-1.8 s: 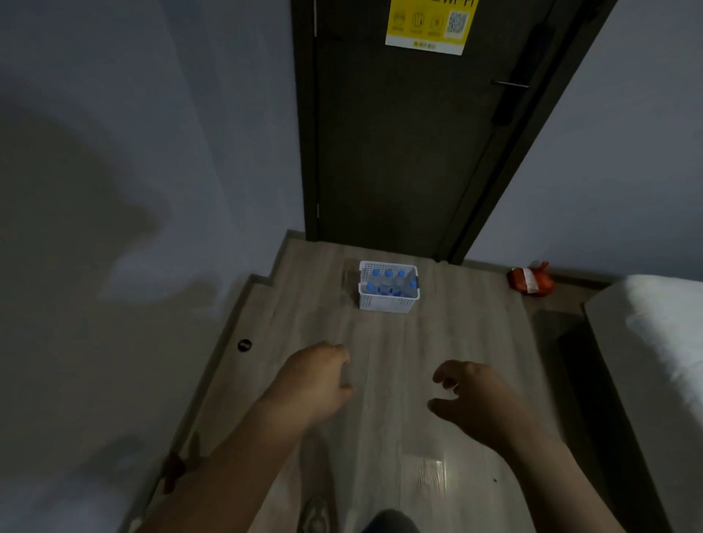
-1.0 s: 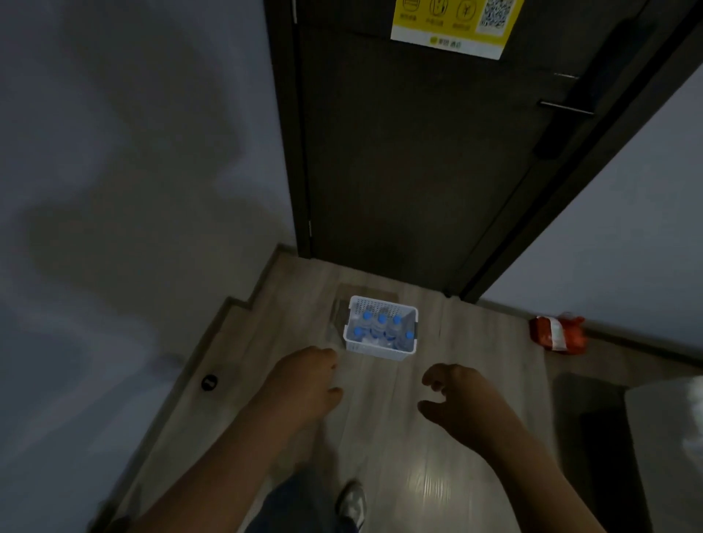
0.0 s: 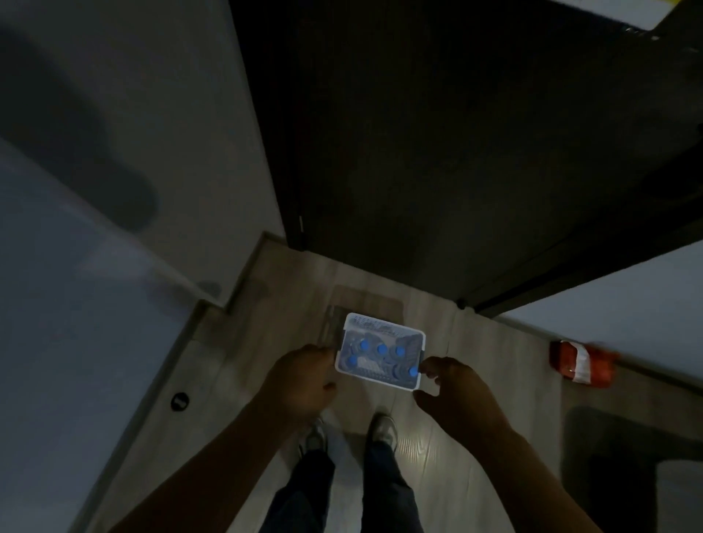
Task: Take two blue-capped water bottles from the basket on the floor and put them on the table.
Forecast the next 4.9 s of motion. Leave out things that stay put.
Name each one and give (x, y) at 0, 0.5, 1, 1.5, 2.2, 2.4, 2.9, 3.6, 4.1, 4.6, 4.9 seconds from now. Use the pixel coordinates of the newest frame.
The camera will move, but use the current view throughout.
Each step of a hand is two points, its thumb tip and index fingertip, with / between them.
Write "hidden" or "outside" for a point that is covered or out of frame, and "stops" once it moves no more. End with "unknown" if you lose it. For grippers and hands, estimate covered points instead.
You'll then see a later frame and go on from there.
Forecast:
blue-capped water bottle: (364, 348) (364, 348) (364, 348) (364, 348) (367, 347) (367, 350) (360, 344) (290, 346) (184, 410) outside outside
blue-capped water bottle: (379, 353) (379, 353) (379, 353) (379, 353) (379, 351) (380, 352) (379, 344) (318, 322) (220, 357) (129, 467) outside
left hand: (337, 374)/(331, 359) (347, 350)/(339, 336) (352, 354)/(346, 346) (356, 353)/(350, 344) (366, 348)/(367, 334) (365, 352)/(366, 336) (364, 345)/(358, 333) (298, 347)/(283, 337) (198, 411)/(163, 412) outside outside
right hand: (412, 392)/(415, 364) (399, 345)/(400, 329) (382, 351)/(384, 340) (375, 352)/(377, 341) (376, 354)/(378, 343) (377, 355)/(379, 345) (377, 348)/(378, 337) (319, 327)/(317, 308) (218, 362)/(208, 344) (124, 480)/(85, 477) outside

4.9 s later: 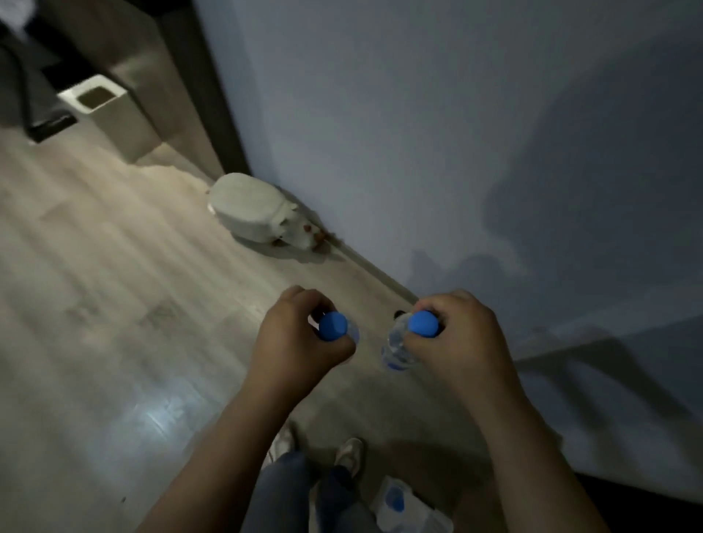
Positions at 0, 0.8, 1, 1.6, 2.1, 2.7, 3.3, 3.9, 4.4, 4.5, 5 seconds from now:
blue-capped water bottle: (339, 330) outside outside outside outside outside outside outside outside outside outside
blue-capped water bottle: (406, 339) (124, 363) (82, 328) outside outside outside outside outside outside outside outside
left hand: (352, 337)/(337, 317) (26, 390)/outside outside outside outside outside outside outside outside outside outside
right hand: (407, 339)/(416, 334) (114, 347)/(112, 330) (73, 315)/(66, 296) outside outside outside outside outside outside outside outside

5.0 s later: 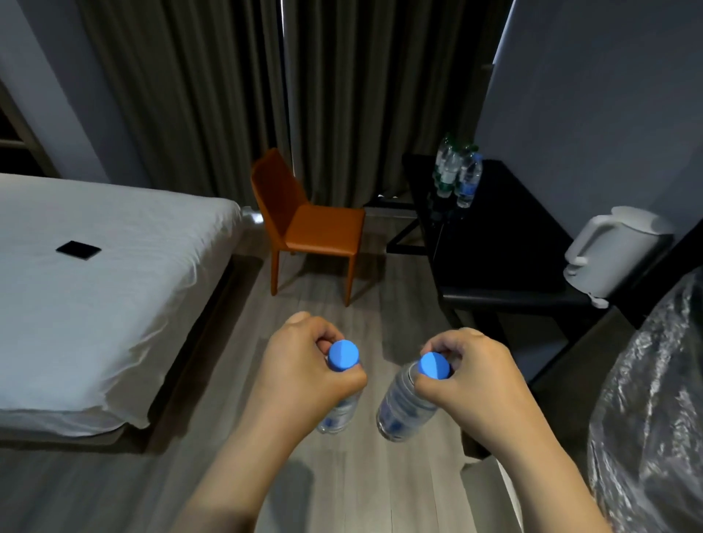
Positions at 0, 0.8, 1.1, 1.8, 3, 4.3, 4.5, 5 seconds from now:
blue-capped water bottle: (341, 393) (392, 237) (389, 216) (389, 172) (443, 160) (450, 170) stops
blue-capped water bottle: (410, 400) (435, 247) (430, 234) (422, 189) (460, 173) (467, 179) (471, 180) (475, 182)
left hand: (352, 371)/(340, 357) (398, 217)/(393, 209) (394, 195)/(390, 187) (397, 160)/(396, 152) (446, 155)/(447, 149) (456, 164)/(457, 160) stops
right hand: (415, 379)/(422, 362) (438, 227)/(442, 217) (429, 208)/(434, 200) (422, 168)/(427, 163) (462, 160)/(467, 155) (470, 166)/(475, 162) (474, 167)/(478, 163) (476, 168)/(482, 166)

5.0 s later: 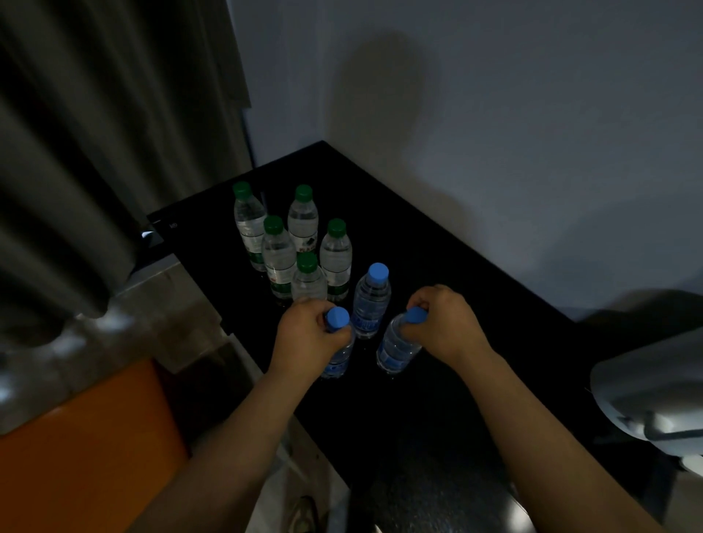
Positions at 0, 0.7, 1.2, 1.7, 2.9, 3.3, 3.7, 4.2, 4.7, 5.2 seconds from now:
left hand: (347, 328)/(341, 312) (345, 324)/(337, 311) (343, 391)/(336, 355) (353, 433)/(354, 396) outside outside unknown
right hand: (401, 328)/(408, 311) (422, 347)/(430, 328) (417, 416)/(418, 388) (421, 453)/(426, 442) outside unknown

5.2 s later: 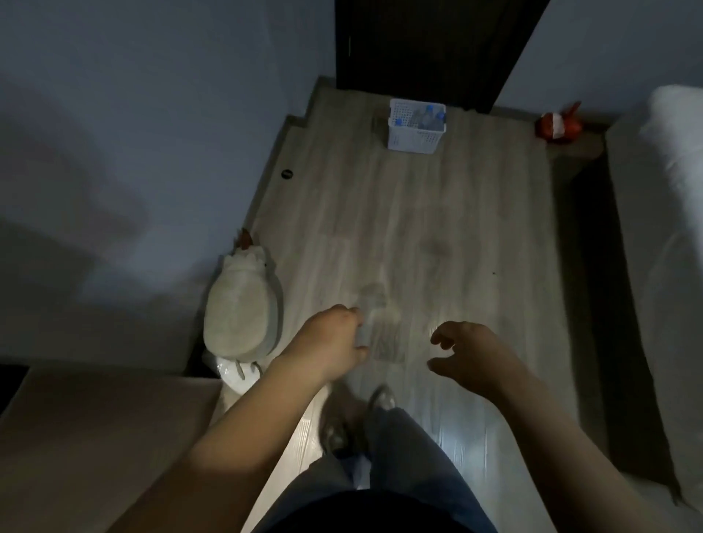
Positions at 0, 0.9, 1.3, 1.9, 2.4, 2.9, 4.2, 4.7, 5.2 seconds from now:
left hand: (367, 345)/(361, 319) (421, 133)/(412, 126) (414, 63)/(407, 63) (426, 15)/(419, 17) outside/(419, 1) outside/(409, 5) (429, 100)/(425, 98) (432, 108)/(430, 105) (429, 108)/(424, 104)
right hand: (428, 360)/(430, 336) (460, 146)/(459, 141) (448, 78)/(449, 77) (456, 22)/(456, 23) (457, 2)/(456, 5) (447, 9)/(447, 11) (440, 115)/(441, 111) stops

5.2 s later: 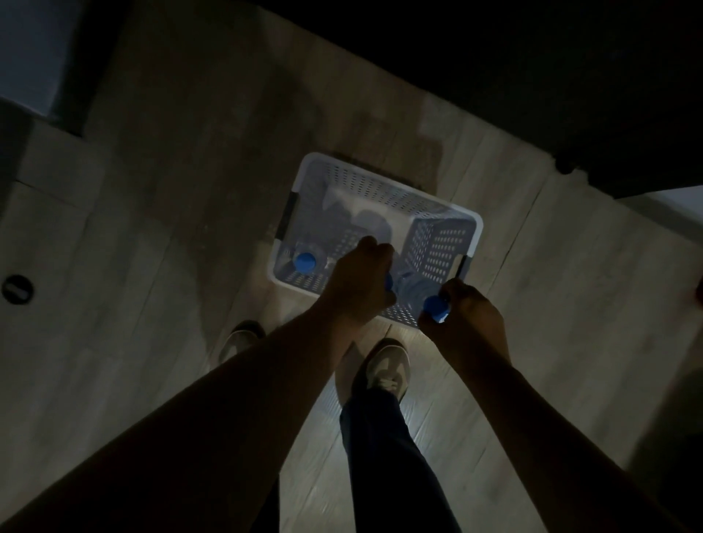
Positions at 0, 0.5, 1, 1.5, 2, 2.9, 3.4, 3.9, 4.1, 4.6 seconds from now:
blue-capped water bottle: (389, 281) (312, 306) hidden hidden hidden hidden hidden hidden hidden hidden
left hand: (395, 291)/(389, 262) (325, 335)/(291, 292) unknown
right hand: (419, 316)/(436, 298) (414, 342)/(453, 310) unknown

